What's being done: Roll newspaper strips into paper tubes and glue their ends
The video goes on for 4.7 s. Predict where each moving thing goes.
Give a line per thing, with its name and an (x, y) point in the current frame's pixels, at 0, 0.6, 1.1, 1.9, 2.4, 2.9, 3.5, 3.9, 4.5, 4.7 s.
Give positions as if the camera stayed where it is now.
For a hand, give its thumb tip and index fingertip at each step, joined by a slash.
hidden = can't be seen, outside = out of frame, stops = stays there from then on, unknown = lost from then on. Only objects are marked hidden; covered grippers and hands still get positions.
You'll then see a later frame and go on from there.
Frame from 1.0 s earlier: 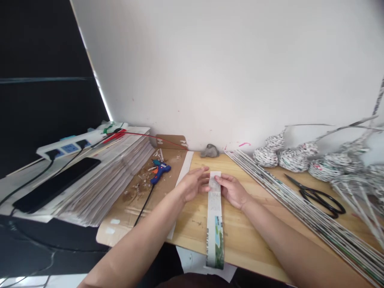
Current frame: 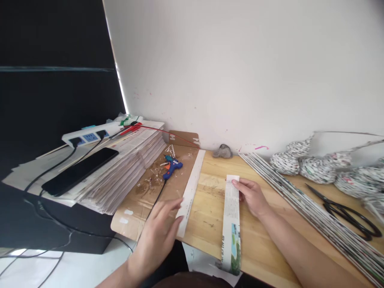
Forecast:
newspaper strip: (232, 222) (231, 223) (230, 224) (226, 209) (233, 226) (229, 240) (233, 233) (226, 216) (224, 214) (223, 214)
black glue gun cord: (156, 200) (138, 204) (145, 197) stops
left hand: (179, 218)/(182, 201) (129, 219)/(137, 203) (209, 192)/(209, 182) (226, 171)/(230, 173) (244, 200)/(247, 210) (249, 231)/(258, 254) (249, 215)/(257, 229) (236, 180)/(240, 186) (235, 180)/(237, 187) (235, 180)/(236, 187)
right hand: (233, 181)/(229, 184) (231, 183)/(228, 188) (229, 186)/(226, 191) (263, 166)/(248, 172) (255, 167)/(246, 177) (249, 170)/(240, 177) (245, 171)/(239, 175) (240, 175)/(237, 186) (236, 180)/(231, 186) (236, 181)/(231, 186)

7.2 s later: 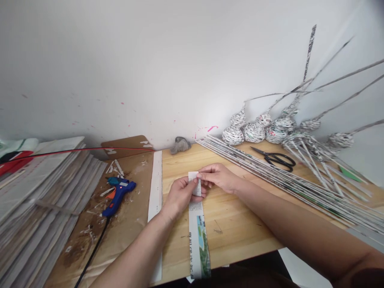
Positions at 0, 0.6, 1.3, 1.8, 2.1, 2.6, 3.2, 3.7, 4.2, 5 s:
newspaper strip: (197, 221) (198, 220) (199, 222) (199, 224) (197, 223) (200, 222) (200, 221) (203, 222) stops
left hand: (201, 177)/(205, 183) (202, 179)/(206, 181) (204, 183)/(208, 185) (207, 184)/(209, 187) (202, 180)/(206, 184) (209, 186)/(209, 186) (204, 183)/(210, 186) (207, 185)/(212, 187) (211, 189)/(212, 188) (210, 186)/(216, 192)

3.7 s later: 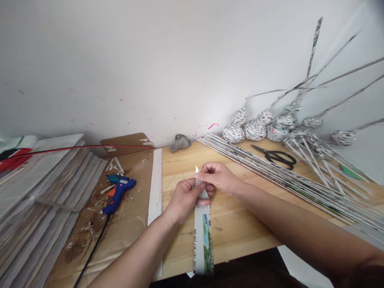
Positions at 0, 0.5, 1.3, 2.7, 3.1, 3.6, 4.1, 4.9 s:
left hand: (207, 183)/(212, 185) (211, 186)/(212, 186) (210, 183)/(216, 190) stops

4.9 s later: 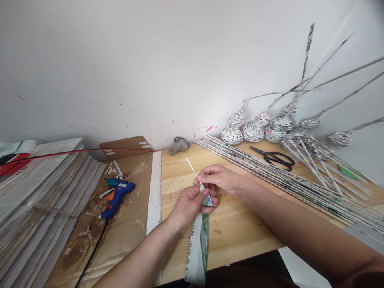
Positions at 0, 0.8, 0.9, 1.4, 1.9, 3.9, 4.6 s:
newspaper strip: (200, 223) (200, 223) (200, 224) (198, 224) (198, 225) (188, 217) (193, 222)
left hand: (210, 189)/(216, 194) (214, 192)/(217, 197) (214, 192)/(218, 197) (214, 192)/(218, 198) (215, 192)/(218, 198) (196, 176)/(203, 180) (205, 185)/(210, 189)
right hand: (197, 178)/(197, 183) (197, 177)/(197, 183) (198, 177)/(202, 180) (197, 175)/(197, 182) (198, 175)/(202, 180) (180, 149)/(182, 148) (191, 174)/(191, 178)

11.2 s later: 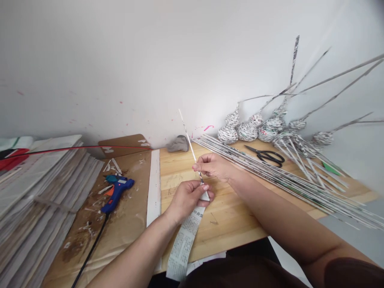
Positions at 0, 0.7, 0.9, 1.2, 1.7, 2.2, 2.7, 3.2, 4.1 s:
newspaper strip: (196, 213) (187, 202) (185, 199) (188, 199) (197, 209) stops
left hand: (209, 185)/(212, 190) (186, 165)/(192, 166) (179, 161)/(184, 161) (182, 164)/(188, 165) (204, 181)/(210, 187) (208, 187)/(212, 191) stops
right hand: (194, 166)/(199, 169) (191, 189)/(183, 177) (186, 198)/(187, 196) (193, 206)/(192, 202) (194, 167)/(189, 174) (192, 169)/(196, 173) (191, 170)/(194, 174) (192, 171)/(199, 172) (192, 168)/(196, 175)

